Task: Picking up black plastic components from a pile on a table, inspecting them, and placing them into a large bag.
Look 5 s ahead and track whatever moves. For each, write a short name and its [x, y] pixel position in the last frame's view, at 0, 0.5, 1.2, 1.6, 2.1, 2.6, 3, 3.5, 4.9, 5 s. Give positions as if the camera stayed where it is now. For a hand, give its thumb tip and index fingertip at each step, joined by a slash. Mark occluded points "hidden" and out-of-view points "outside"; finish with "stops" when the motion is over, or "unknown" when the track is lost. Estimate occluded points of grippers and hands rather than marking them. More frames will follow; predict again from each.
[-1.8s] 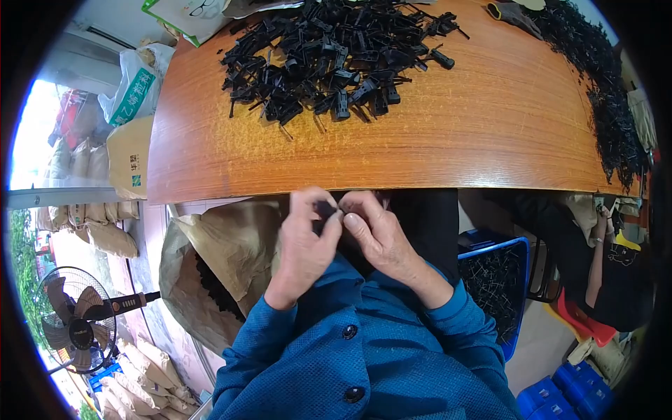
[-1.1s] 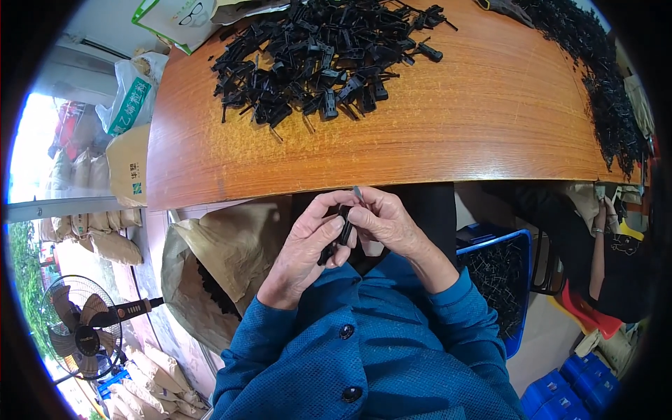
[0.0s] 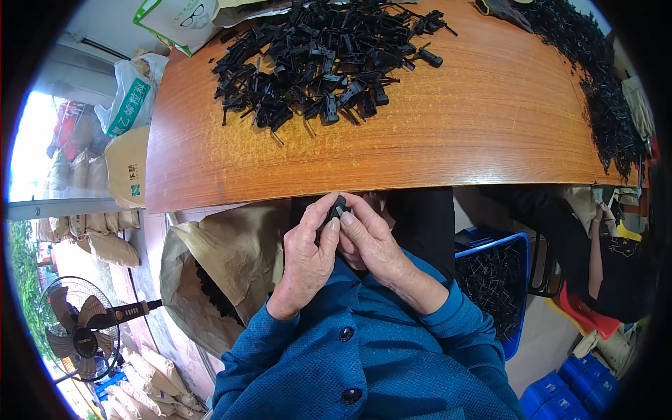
black plastic component: [352, 92] [352, 92] [353, 92] [383, 67] [346, 159] [344, 202] [340, 198] [335, 201] [326, 207] [326, 207]
left hand: [335, 221]/[335, 194] [326, 220]/[330, 195] [194, 268]/[177, 248] [291, 236]/[283, 205] [305, 156]/[339, 150] [335, 196]/[346, 180] [341, 208]/[340, 182] [334, 205]/[338, 182] [337, 220]/[331, 192] [334, 218]/[327, 191]
right hand: [345, 214]/[329, 200] [337, 213]/[323, 197] [366, 98]/[364, 78] [375, 70]/[379, 61] [362, 162]/[352, 144] [357, 198]/[344, 175] [355, 200]/[340, 189] [342, 202]/[333, 185] [346, 207]/[342, 218] [342, 209]/[338, 220]

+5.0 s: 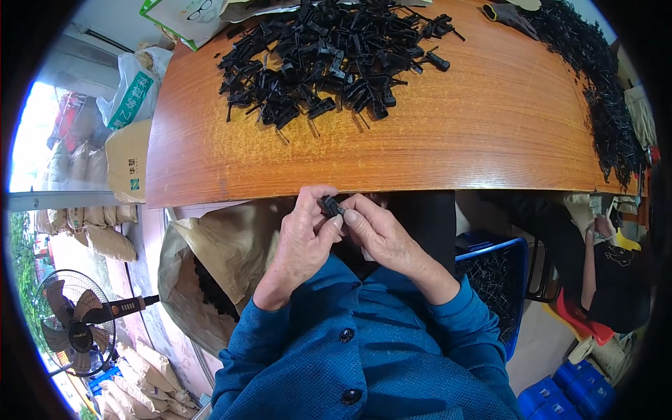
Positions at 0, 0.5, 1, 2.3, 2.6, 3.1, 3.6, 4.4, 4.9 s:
black plastic component: [331, 207] [328, 205] [312, 231] hidden hidden hidden [326, 251] hidden hidden
black plastic component: [320, 107] [320, 107] [314, 108] [328, 209] [328, 212] [312, 197] [348, 218] [341, 200] [340, 203]
small metal trimming blade: [341, 210] hidden hidden [340, 216] [337, 213] [343, 192] [366, 191] [348, 205] [343, 206]
left hand: [338, 218]/[331, 191] [331, 209]/[326, 196] [307, 200]/[316, 213] [340, 217]/[331, 199] [337, 217]/[330, 202] [331, 203]/[319, 182] [344, 213]/[356, 188] [338, 211]/[340, 180] [338, 210]/[341, 184]
right hand: [347, 210]/[342, 221] [337, 208]/[335, 210] [338, 108]/[334, 98] [346, 218]/[344, 216] [341, 215]/[335, 216] [353, 202]/[349, 186] [356, 205]/[353, 201] [355, 203]/[335, 190] [348, 205]/[330, 190]

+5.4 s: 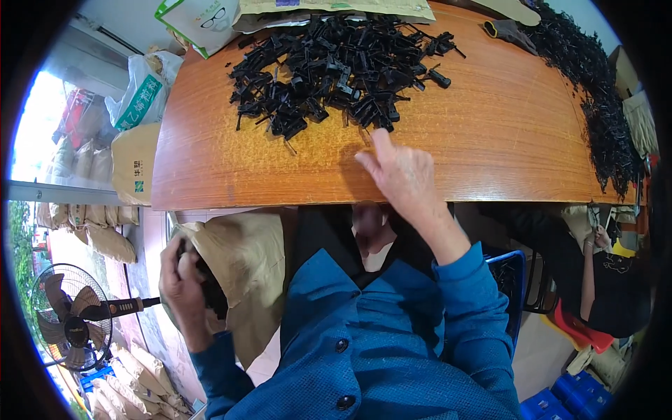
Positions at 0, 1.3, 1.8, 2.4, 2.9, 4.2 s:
black plastic component: hidden [329, 200] [335, 211] [313, 194] [348, 226] [347, 211]
small metal trimming blade: hidden [360, 203] [345, 214] [352, 200] [369, 201] [350, 216]
left hand: [186, 258]/[182, 239] [342, 207]/[332, 184] [343, 217]/[340, 202] [322, 203]/[317, 173] [346, 222]/[358, 197] [348, 221]/[349, 191]
right hand: [359, 160]/[374, 149] [368, 206]/[364, 205] [349, 219]/[356, 222] [353, 204]/[348, 195] [359, 214]/[350, 211] [356, 214]/[338, 203]

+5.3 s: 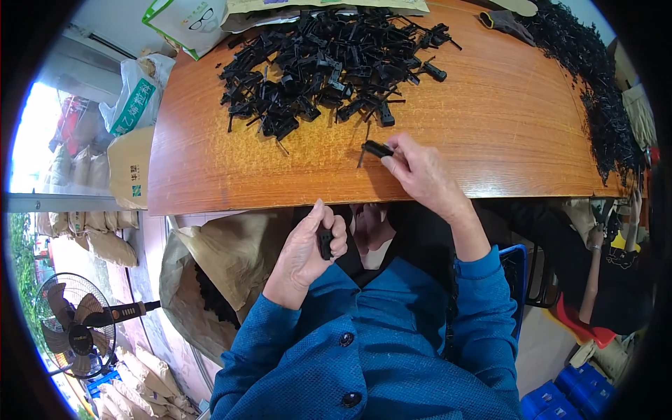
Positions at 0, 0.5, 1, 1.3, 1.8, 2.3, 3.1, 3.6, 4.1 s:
black plastic component: [324, 243] [326, 259] [323, 265] [321, 255] [319, 240] [315, 233] [326, 261] hidden hidden
black plastic component: [378, 149] [350, 232] [343, 242] [331, 222] [331, 222] [321, 215] [344, 234] [347, 226] [340, 216]
small metal trimming blade: hidden hidden hidden [347, 228] [337, 223] [346, 215] [360, 203] [361, 205] [343, 220]
left hand: [315, 203]/[336, 214] [317, 218]/[361, 213] [333, 231]/[350, 215] [340, 233]/[332, 207] [336, 232]/[328, 208] [329, 219]/[321, 199] [337, 227]/[350, 206] [347, 235]/[350, 206] [338, 229]/[336, 200]
right hand: [389, 157]/[397, 144] [364, 233]/[357, 217] [363, 242]/[348, 221] [355, 230]/[353, 225] [341, 227]/[336, 223] [342, 218]/[336, 211] [349, 218]/[346, 219] [353, 216]/[345, 213] [347, 220]/[332, 201]

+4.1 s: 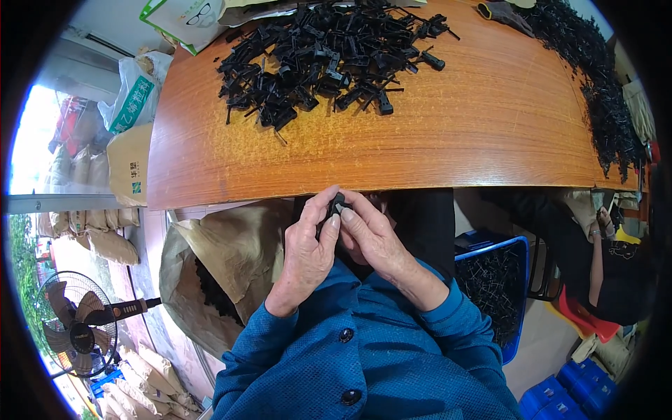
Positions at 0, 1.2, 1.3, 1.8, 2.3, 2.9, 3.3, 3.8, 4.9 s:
black plastic component: [383, 102] [420, 92] [436, 91] [352, 224] [351, 232] [335, 210] [330, 207] [305, 196] [327, 205]
small metal trimming blade: [340, 209] hidden hidden hidden hidden hidden hidden [353, 197] [338, 209]
left hand: [335, 218]/[333, 189] [260, 266]/[251, 239] [296, 266]/[292, 234] [326, 207]/[360, 208] [345, 230]/[360, 212] [334, 222]/[334, 196] [323, 216]/[328, 192] [306, 201]/[305, 178] [334, 219]/[329, 193]
right hand: [343, 208]/[329, 190] [419, 100]/[433, 103] [435, 100]/[447, 103] [377, 224]/[371, 208] [374, 233]/[362, 219] [343, 217]/[335, 194] [331, 213]/[322, 192] [344, 207]/[338, 195] [344, 209]/[339, 220]

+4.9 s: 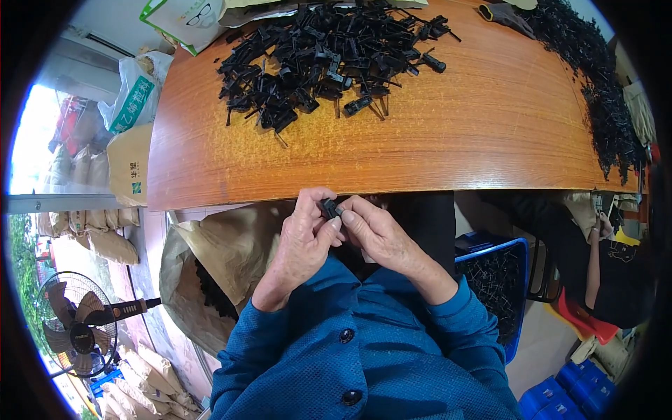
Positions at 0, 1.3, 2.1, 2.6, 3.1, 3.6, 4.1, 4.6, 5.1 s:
black plastic component: [329, 208] [336, 243] [308, 301] [302, 301] [296, 301] [291, 300] [303, 313] hidden hidden
black plastic component: [434, 63] [453, 77] [315, 298] [282, 293] [297, 297] [280, 293] [303, 308] [299, 301] [290, 300]
small metal trimming blade: [339, 211] hidden hidden hidden hidden [334, 266] [332, 268] [319, 282] hidden
left hand: [336, 221]/[331, 196] [336, 219]/[343, 224] [313, 270]/[341, 255] [307, 282]/[297, 258] [311, 280]/[307, 266] [288, 273]/[285, 249] [311, 290]/[313, 264] [316, 288]/[311, 268] [305, 279]/[297, 269]
right hand: [345, 212]/[341, 223] [451, 85]/[460, 85] [355, 269]/[338, 265] [314, 283]/[307, 268] [316, 277]/[306, 262] [323, 278]/[321, 269] [322, 283]/[322, 278] [322, 285]/[321, 288] [306, 282]/[307, 278]

